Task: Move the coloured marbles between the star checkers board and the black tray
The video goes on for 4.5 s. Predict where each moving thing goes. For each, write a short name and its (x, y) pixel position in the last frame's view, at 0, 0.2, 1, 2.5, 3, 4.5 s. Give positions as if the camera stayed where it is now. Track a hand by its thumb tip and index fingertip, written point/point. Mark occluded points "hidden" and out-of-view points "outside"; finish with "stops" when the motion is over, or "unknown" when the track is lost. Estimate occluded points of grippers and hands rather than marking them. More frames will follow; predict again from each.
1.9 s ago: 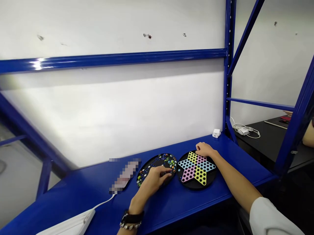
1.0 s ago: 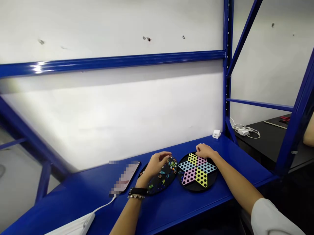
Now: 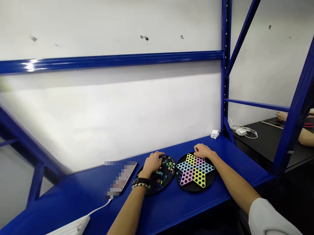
left hand: (161, 159)/(165, 155) (162, 159)/(164, 158) (168, 158)/(171, 157) (178, 174)/(179, 173) (180, 173)/(179, 174) (172, 164)/(175, 162)

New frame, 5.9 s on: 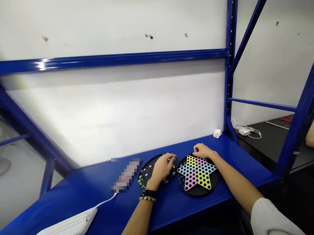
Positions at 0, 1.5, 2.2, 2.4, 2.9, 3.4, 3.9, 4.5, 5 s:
left hand: (174, 157)/(176, 157) (171, 161)/(172, 161) (176, 164)/(178, 163) (176, 162)/(177, 163) (178, 154)/(179, 154) (168, 156)/(171, 154) (174, 158)/(174, 159) (181, 159)/(183, 159) (145, 174)/(146, 173)

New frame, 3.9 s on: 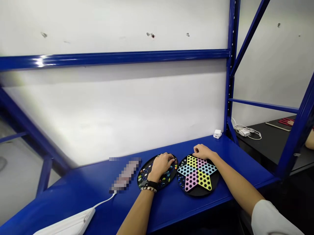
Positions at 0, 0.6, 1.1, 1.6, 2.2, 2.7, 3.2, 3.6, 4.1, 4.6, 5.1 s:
star checkers board: (197, 174) (197, 174) (197, 174) (197, 174) (197, 174) (197, 174) (197, 174) (197, 174) (197, 172) (197, 168) (197, 166)
left hand: (173, 158)/(173, 159) (181, 159)/(183, 160) (144, 174)/(145, 173) (140, 179)/(142, 176) (182, 159)/(182, 159) (184, 161)/(184, 164) (173, 155)/(177, 153) (175, 160)/(177, 158) (176, 163)/(176, 162) (176, 158)/(175, 157) (178, 158)/(176, 158)
right hand: (195, 155)/(198, 155) (195, 155)/(198, 155) (195, 155)/(198, 155) (195, 155)/(198, 155) (195, 155)/(198, 155) (195, 155)/(198, 155) (194, 154)/(197, 154) (194, 153)/(198, 154) (196, 153)/(198, 154) (198, 150)/(198, 149) (200, 150)/(197, 150)

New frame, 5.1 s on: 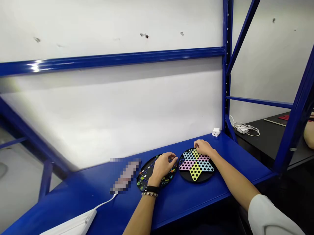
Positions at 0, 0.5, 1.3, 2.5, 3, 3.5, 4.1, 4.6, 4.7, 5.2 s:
left hand: (177, 158)/(175, 158) (186, 162)/(186, 162) (177, 217)/(181, 203) unknown

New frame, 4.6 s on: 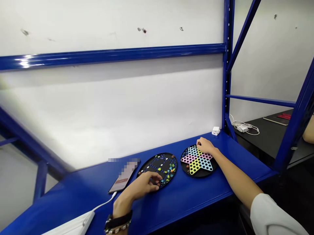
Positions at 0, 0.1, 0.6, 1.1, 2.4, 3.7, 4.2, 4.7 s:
left hand: (158, 187)/(162, 183) (158, 189)/(161, 186) (164, 182)/(163, 185) (185, 167)/(184, 167) (175, 160)/(175, 160) (174, 162)/(174, 162) (181, 166)/(182, 168) (164, 159)/(169, 158)

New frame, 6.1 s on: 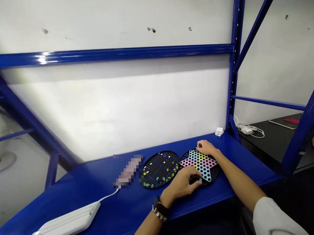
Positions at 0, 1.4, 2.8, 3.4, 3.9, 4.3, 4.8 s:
left hand: (202, 182)/(203, 180) (149, 183)/(152, 182) (181, 176)/(183, 175) (167, 178)/(169, 176) (167, 179)/(169, 175) (163, 181)/(164, 183) (162, 183)/(163, 182)

